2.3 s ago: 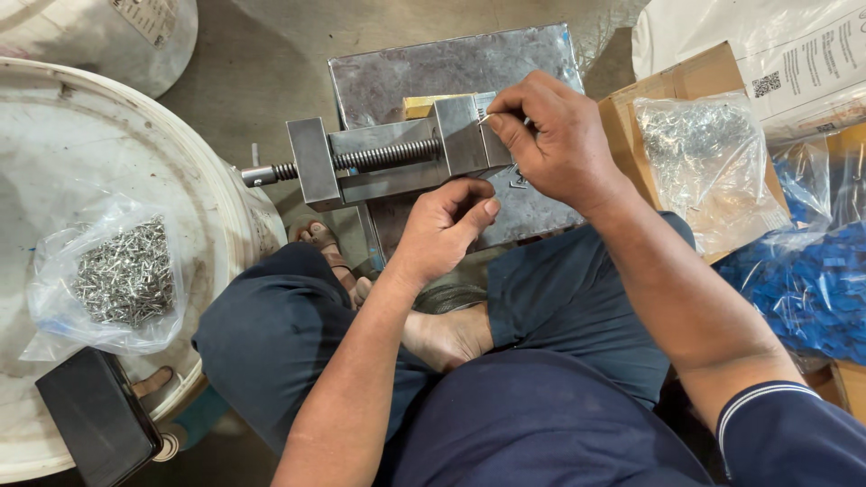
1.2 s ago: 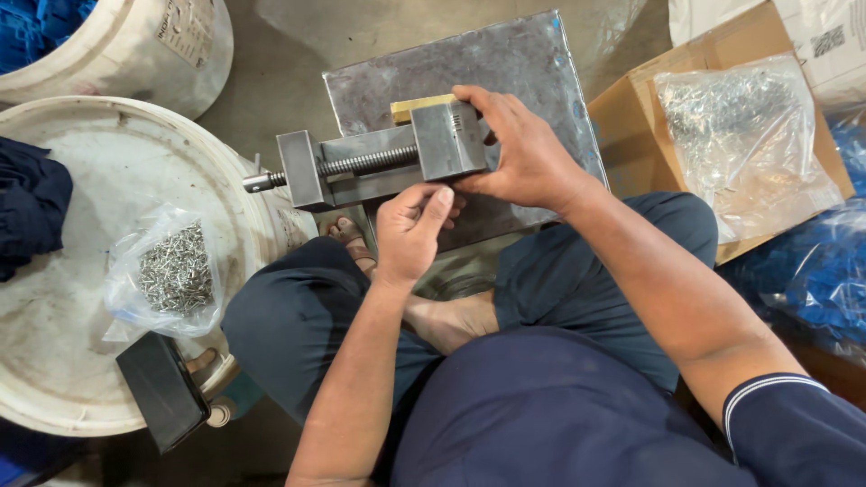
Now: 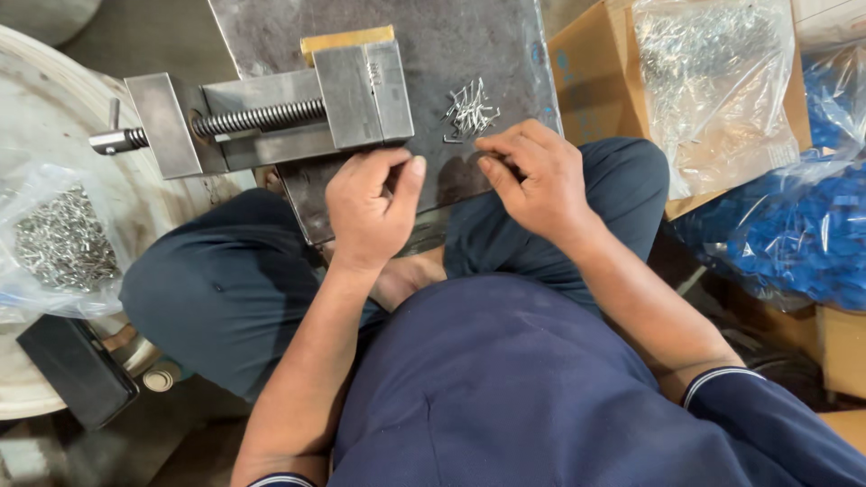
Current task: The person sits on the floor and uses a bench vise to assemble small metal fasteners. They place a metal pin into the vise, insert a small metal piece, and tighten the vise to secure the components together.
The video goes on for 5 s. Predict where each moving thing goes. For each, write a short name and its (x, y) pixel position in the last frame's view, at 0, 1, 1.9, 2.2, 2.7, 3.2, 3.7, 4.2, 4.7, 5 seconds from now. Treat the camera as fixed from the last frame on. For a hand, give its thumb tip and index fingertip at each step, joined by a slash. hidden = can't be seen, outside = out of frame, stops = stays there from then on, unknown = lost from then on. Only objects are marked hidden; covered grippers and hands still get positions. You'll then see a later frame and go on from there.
small bent metal pin: (452, 139) (437, 152) (404, 90) (379, 75) hidden hidden hidden hidden hidden hidden
left hand: (417, 160)/(406, 158) (419, 172)/(408, 154) (417, 171)/(410, 150) (418, 171)/(411, 150) (413, 173)/(402, 154) (416, 177)/(406, 157) stops
right hand: (484, 160)/(483, 140) (444, 150)/(447, 142) (419, 95)/(423, 89) (390, 74)/(395, 64) (463, 88)/(463, 71) (459, 139)/(455, 128) (476, 110)/(477, 100) (513, 127)/(514, 116) (464, 124)/(476, 87) (458, 112)/(458, 103)

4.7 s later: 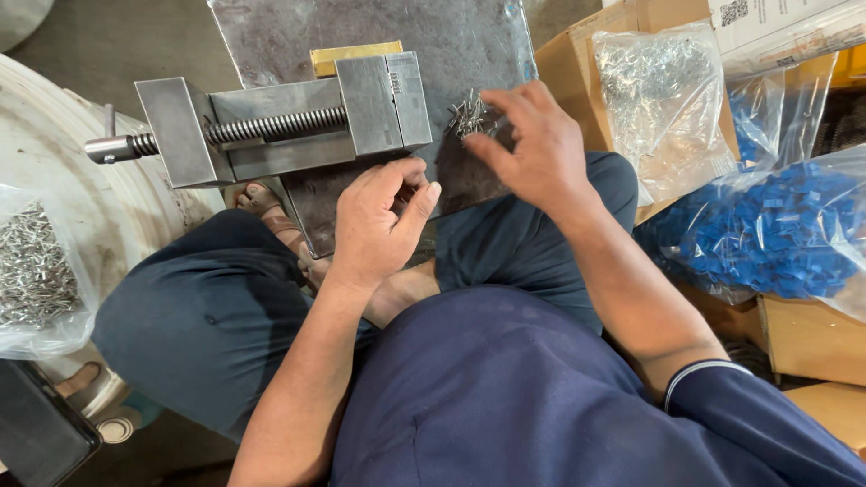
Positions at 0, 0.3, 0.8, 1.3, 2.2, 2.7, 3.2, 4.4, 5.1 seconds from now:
small bent metal pin: hidden (457, 123) (472, 122) (442, 165) (435, 172) (414, 93) (403, 74) (395, 72) hidden
left hand: (436, 188)/(424, 169) (438, 188)/(426, 166) (438, 188)/(426, 164) (438, 182)/(431, 165) (429, 189)/(426, 178) (419, 169)/(410, 160) (418, 168)/(411, 161) (416, 167)/(412, 162) (381, 167)/(385, 168)
right hand: (475, 135)/(487, 100) (467, 124)/(467, 115) (478, 138)/(481, 109) (447, 173)/(452, 146) (447, 176)/(441, 164) (425, 88)/(428, 81) (413, 71)/(419, 67) (405, 73)/(405, 63) (430, 190)/(426, 178)

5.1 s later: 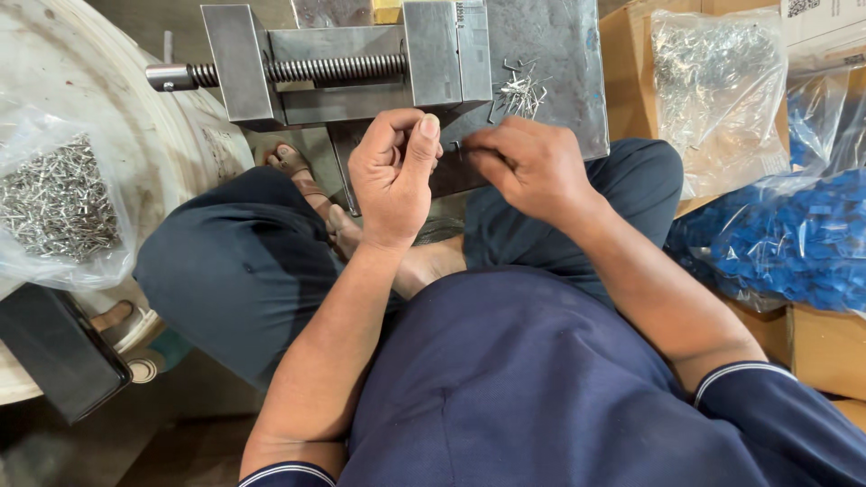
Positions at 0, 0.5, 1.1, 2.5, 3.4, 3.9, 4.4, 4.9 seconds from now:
small bent metal pin: (457, 146) (472, 135) (491, 106) hidden hidden hidden hidden hidden
small bent metal pin: hidden hidden hidden (490, 123) (477, 141) (466, 30) (465, 24) hidden
left hand: (431, 124)/(433, 127) (463, 136)/(454, 133) (482, 146)/(474, 130) (471, 143)/(464, 126) (474, 144)/(474, 152) (481, 147)/(471, 129) (481, 145)/(471, 126) (476, 150)/(466, 132)
right hand: (475, 156)/(471, 143) (485, 137)/(487, 127) (501, 105)/(507, 92) (497, 134)/(495, 119) (485, 145)/(491, 136) (482, 29)/(484, 17) (487, 26)/(481, 12) (550, 122)/(552, 107)

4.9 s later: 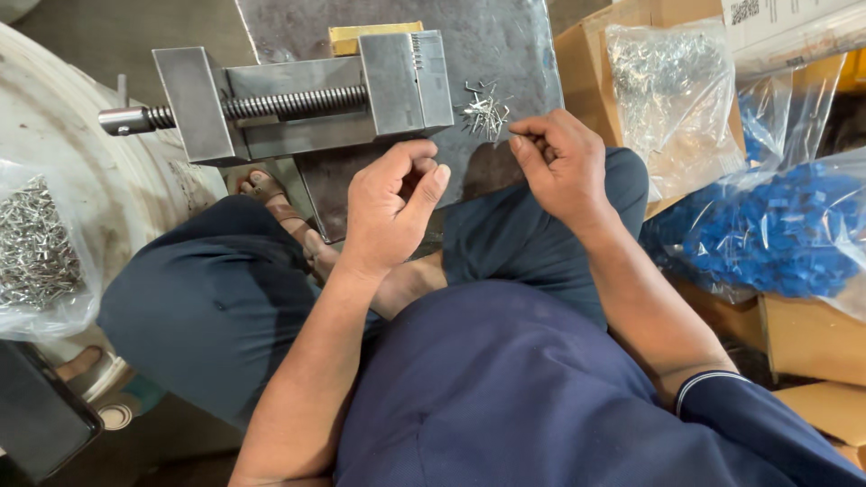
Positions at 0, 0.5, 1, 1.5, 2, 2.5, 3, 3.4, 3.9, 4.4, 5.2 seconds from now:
small bent metal pin: hidden (497, 145) (496, 155) (447, 166) (429, 70) (419, 76) hidden hidden hidden hidden hidden
small bent metal pin: hidden hidden hidden hidden hidden hidden hidden (498, 126) (460, 169) (449, 158) (427, 68)
left hand: (445, 171)/(435, 154) (448, 173)/(435, 157) (453, 181)/(445, 150) (444, 170)/(442, 177) (450, 170)/(442, 161) (450, 174)/(440, 160) (447, 178)/(435, 168) (448, 177)/(435, 166) (456, 180)/(452, 171) (443, 167)/(445, 163) (453, 170)/(440, 143)
right hand: (517, 139)/(517, 125) (503, 151)/(504, 140) (500, 152)/(502, 153) (456, 170)/(457, 159) (442, 69)/(443, 58) (430, 75)/(429, 64) (530, 119)/(532, 109) (505, 131)/(512, 122) (466, 165)/(477, 159) (456, 160)/(463, 151) (438, 68)/(444, 57)

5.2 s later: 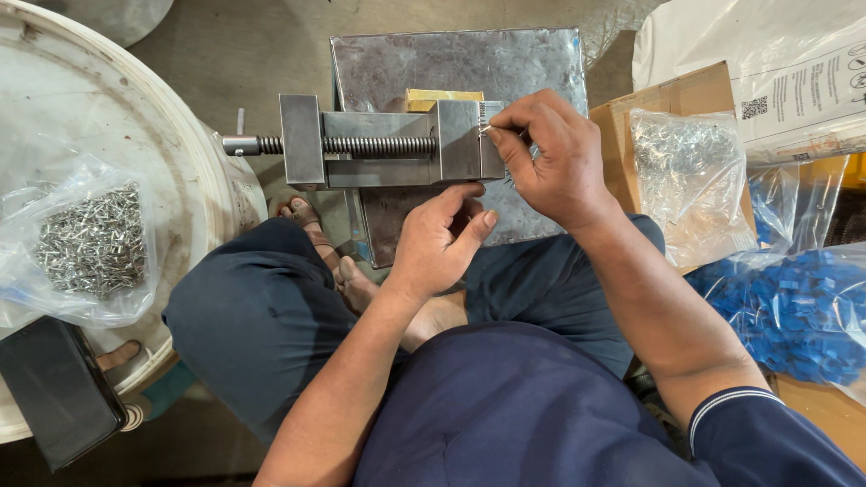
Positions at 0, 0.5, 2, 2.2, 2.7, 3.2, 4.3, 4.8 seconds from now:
small bent metal pin: hidden hidden hidden hidden (526, 191) (525, 210) (491, 216) (489, 138)
left hand: (493, 217)/(483, 193) (488, 220)/(478, 194) (490, 224)/(481, 202) (490, 225)/(481, 203) (491, 225)/(482, 201) (492, 226)/(483, 202) (488, 220)/(483, 226) (491, 219)/(482, 206)
right hand: (494, 131)/(501, 123) (553, 145)/(556, 135) (550, 187)/(552, 174) (550, 187)/(551, 171) (535, 199)/(535, 189) (532, 218)/(533, 205) (499, 220)/(500, 211) (500, 138)/(505, 130)

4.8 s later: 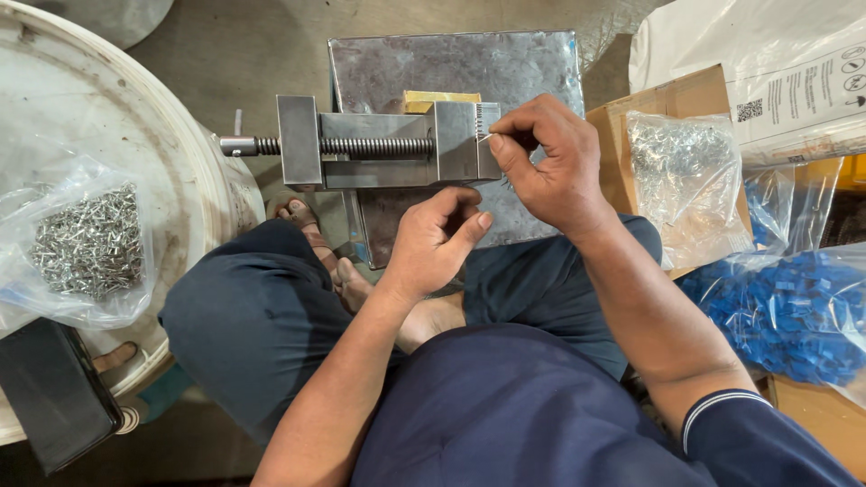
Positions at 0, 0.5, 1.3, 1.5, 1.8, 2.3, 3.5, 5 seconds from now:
small bent metal pin: hidden hidden hidden hidden hidden (531, 192) (483, 135) hidden
right hand: (495, 137)/(500, 129) (492, 132)/(496, 126) (489, 132)/(491, 127) (487, 134)/(487, 120) (549, 156)/(550, 146) (535, 190)/(542, 182) (494, 136)/(499, 128) (542, 176)/(548, 172)

